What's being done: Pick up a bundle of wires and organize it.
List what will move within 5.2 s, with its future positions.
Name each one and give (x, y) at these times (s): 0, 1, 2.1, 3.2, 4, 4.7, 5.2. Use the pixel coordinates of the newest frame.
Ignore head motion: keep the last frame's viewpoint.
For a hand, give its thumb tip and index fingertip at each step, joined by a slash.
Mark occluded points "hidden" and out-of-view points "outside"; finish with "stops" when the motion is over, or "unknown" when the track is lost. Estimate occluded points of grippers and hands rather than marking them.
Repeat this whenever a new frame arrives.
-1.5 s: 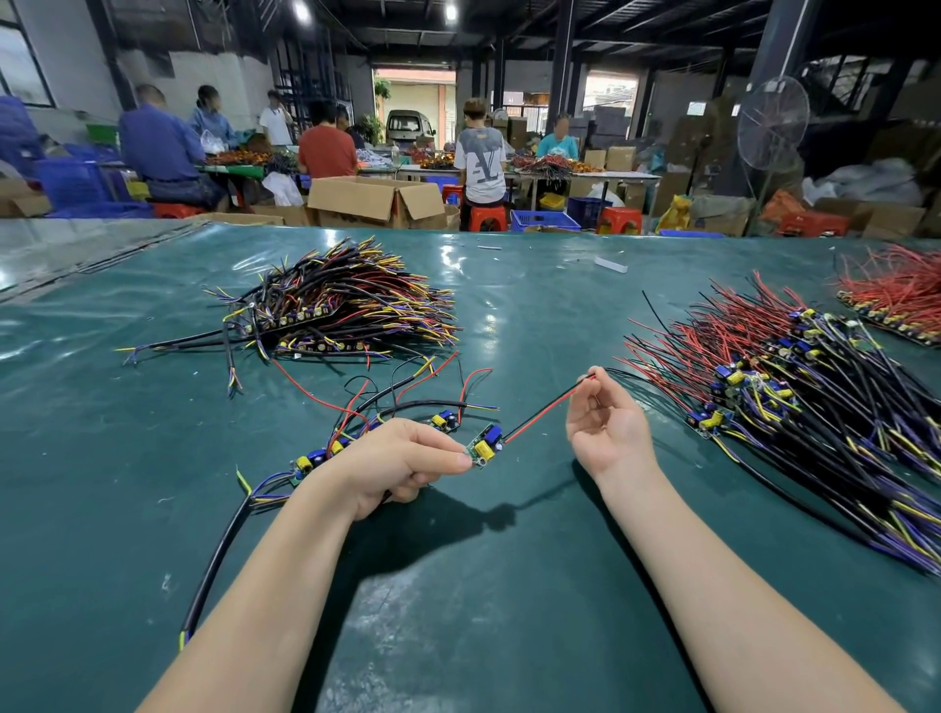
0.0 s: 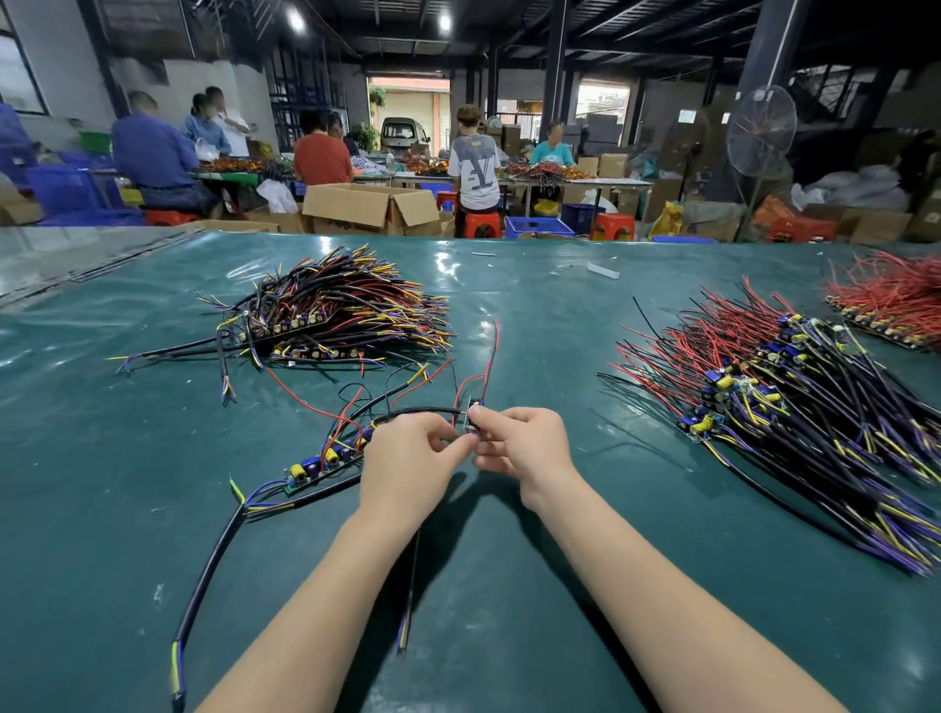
wired driver board with black cable and red lead: (472, 416) (479, 398) (487, 402) (489, 398) (515, 391) (523, 390) (536, 391)
left hand: (472, 428)/(461, 440) (453, 404)/(446, 453) (463, 432)/(466, 448) (466, 435)/(474, 447) (478, 408)/(450, 467) (489, 412)/(455, 464) (504, 418)/(463, 467)
right hand: (465, 408)/(479, 426) (475, 403)/(482, 398) (464, 423)/(481, 396) (470, 423)/(478, 384) (498, 407)/(510, 382) (506, 404)/(517, 379) (525, 400)/(542, 384)

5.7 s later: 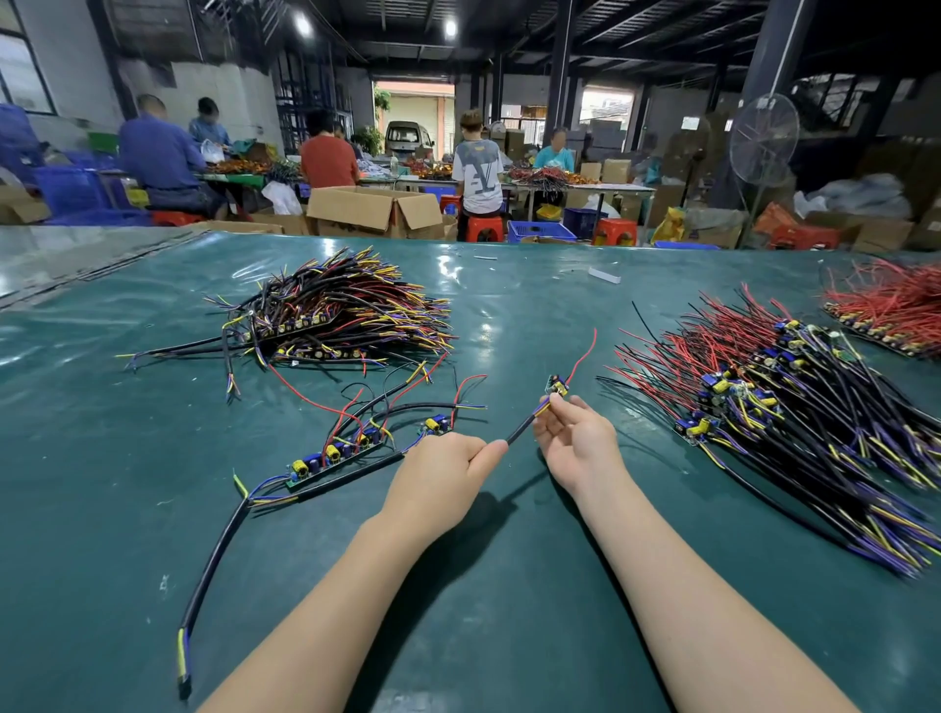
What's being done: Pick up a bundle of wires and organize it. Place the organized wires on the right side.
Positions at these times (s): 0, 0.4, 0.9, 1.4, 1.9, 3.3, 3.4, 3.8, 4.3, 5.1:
wired driver board with black cable and red lead: (556, 390) (595, 383) (476, 411) (443, 425) (382, 398) (455, 424) (452, 430) (451, 437) (625, 331) (699, 365)
left hand: (499, 433)/(460, 471) (522, 480)/(522, 511) (457, 398)/(462, 399) (461, 425)/(434, 416) (395, 388)/(370, 386) (427, 402)/(423, 404) (417, 408)/(408, 408) (360, 395)/(327, 397) (322, 392)/(318, 394) (409, 433)/(399, 412)
right hand: (543, 400)/(571, 398) (580, 388)/(586, 387) (497, 420)/(508, 397) (469, 438)/(479, 453) (504, 445)/(500, 465) (462, 420)/(456, 405) (457, 429)/(453, 413) (458, 429)/(454, 420) (634, 325)/(639, 327) (532, 399)/(527, 384)

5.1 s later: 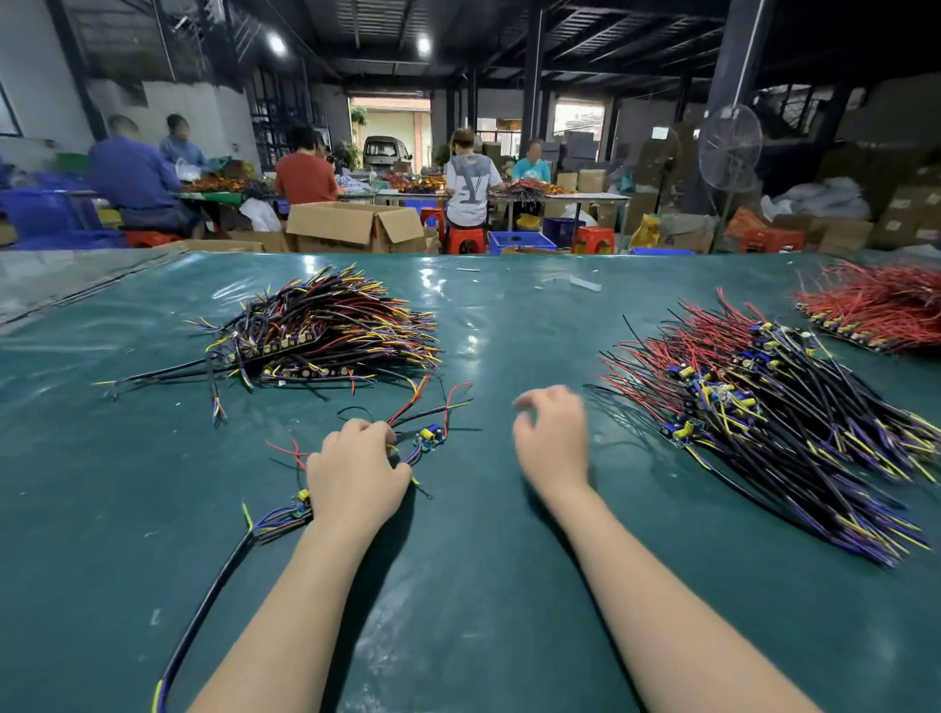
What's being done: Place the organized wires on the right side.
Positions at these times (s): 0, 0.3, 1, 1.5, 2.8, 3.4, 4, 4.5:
wired driver board with black cable and red lead: (429, 437) (452, 433) (529, 435) (530, 425) hidden hidden hidden hidden
wired driver board with black cable and red lead: (375, 456) (425, 458) (396, 458) (418, 461) (462, 429) (452, 430) (465, 447) (465, 466)
strip of joined driver boards with cables: (321, 492) (371, 483) (345, 478) (364, 469) (398, 434) (356, 464) stops
left hand: (400, 451)/(389, 430) (448, 452)/(428, 437) (387, 461)/(364, 416) (391, 430)/(400, 382) (430, 429)/(418, 418) (442, 432)/(451, 416) (451, 440)/(461, 475) (446, 510)/(477, 457)
right hand: (521, 411)/(515, 396) (447, 449)/(454, 416) (534, 442)/(517, 425) (443, 462)/(441, 449) (461, 426)/(459, 414) (458, 423)/(455, 412) (472, 427)/(475, 424) (465, 434)/(474, 432)

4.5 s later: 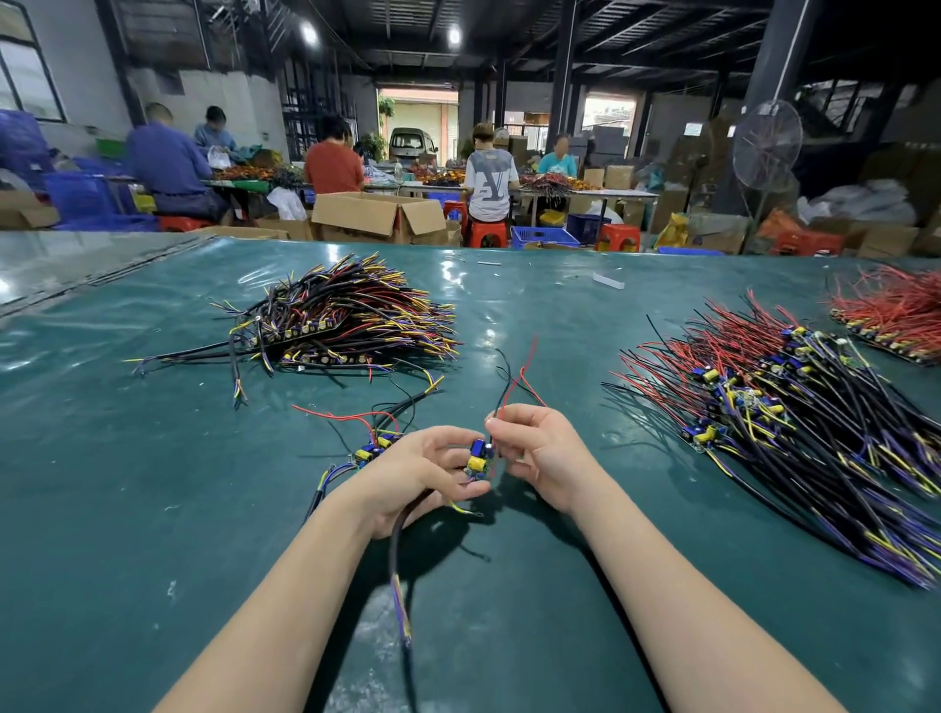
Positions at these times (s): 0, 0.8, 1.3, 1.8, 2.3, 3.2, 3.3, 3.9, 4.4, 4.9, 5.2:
wired driver board with black cable and red lead: (479, 457) (469, 459) (459, 471) (455, 476) (443, 482) (442, 480) (441, 481) (445, 491) stops
left hand: (459, 500)/(491, 449) (480, 475)/(497, 464) (476, 449)/(486, 462) (471, 449)/(477, 464) (465, 458)/(472, 467) (468, 444)/(475, 456) (468, 446)/(475, 459) (466, 462)/(484, 459) (472, 463)/(480, 469) stops
right hand: (481, 425)/(490, 424) (474, 432)/(482, 438) (472, 442)/(480, 450) (478, 445)/(479, 437) (472, 440)/(472, 434) (473, 427)/(483, 438) (473, 431)/(485, 444) (490, 415)/(501, 419) (493, 437)/(498, 426) (502, 407)/(508, 402) (526, 394)/(531, 387)

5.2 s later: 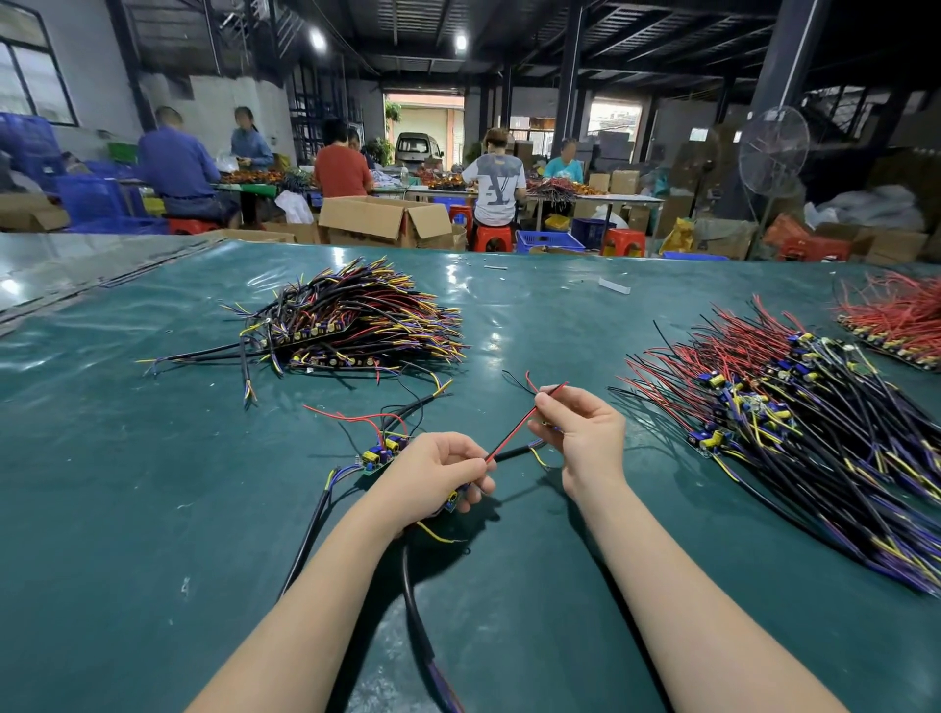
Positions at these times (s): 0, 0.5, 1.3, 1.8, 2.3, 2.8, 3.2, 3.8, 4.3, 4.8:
wired driver board with black cable and red lead: (450, 500) (449, 499) (455, 486) (451, 473) (462, 466) (465, 463) (466, 482) (456, 492) (454, 480) (446, 466)
left hand: (480, 469)/(491, 472) (474, 469)/(485, 474) (477, 475)/(486, 470) (468, 451)/(477, 450) (464, 461)/(469, 436) (475, 458)/(475, 432) (476, 475)/(495, 463) (478, 475)/(487, 476) (476, 458)/(483, 460) (468, 444)/(470, 453)
right hand: (533, 398)/(538, 391) (545, 389)/(548, 387) (569, 381)/(574, 383) (498, 412)/(493, 417) (471, 452)/(473, 456) (482, 427)/(483, 443) (531, 391)/(522, 397) (552, 389)/(551, 395) (565, 370)/(556, 380) (465, 438)/(460, 436)

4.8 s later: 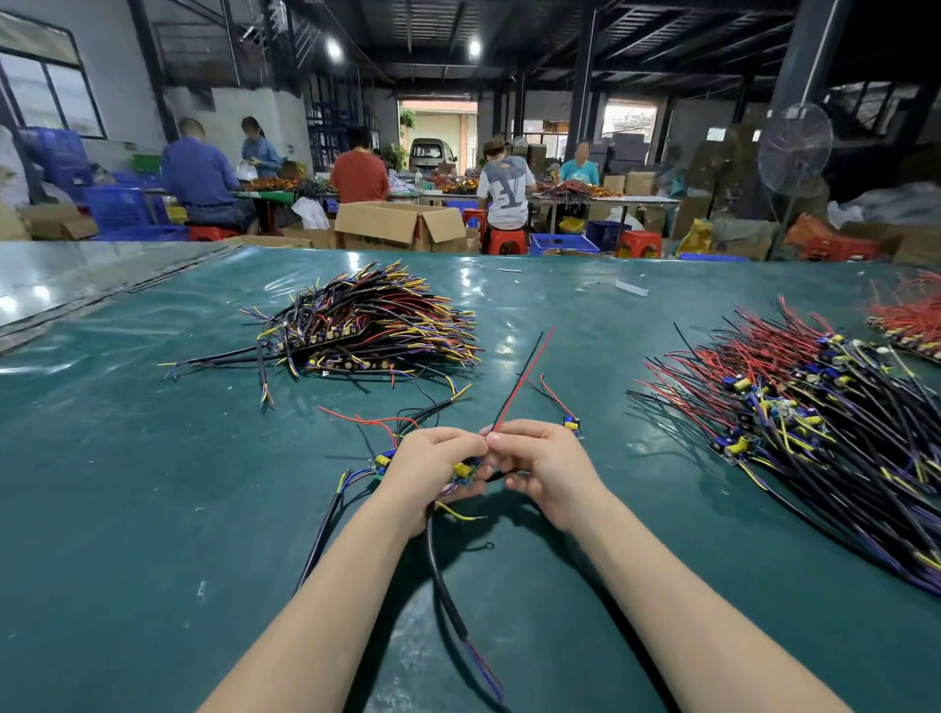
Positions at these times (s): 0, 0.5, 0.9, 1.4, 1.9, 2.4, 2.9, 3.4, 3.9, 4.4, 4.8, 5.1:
wired driver board with black cable and red lead: (463, 470) (486, 493) (492, 498) (476, 476) (476, 488) (434, 437) (431, 431) (451, 425) (438, 417) (440, 405) (440, 415) (427, 414)
left hand: (485, 448)/(488, 457) (515, 474)/(513, 478) (521, 479)/(525, 484) (496, 452)/(503, 456) (508, 462)/(513, 469) (429, 402)/(429, 406) (446, 432)/(436, 419) (457, 417)/(450, 407) (452, 415)/(441, 402) (459, 415)/(444, 403) (464, 422)/(457, 421) (452, 423)/(450, 423)
right hand: (482, 442)/(477, 440) (551, 406)/(552, 407) (568, 397)/(566, 408) (545, 401)/(538, 405) (537, 401)/(548, 398) (475, 429)/(492, 469) (477, 446)/(477, 455) (495, 459)/(493, 468) (482, 452)/(476, 466) (486, 449)/(482, 458) (479, 457)/(474, 462) (470, 444)/(470, 449)

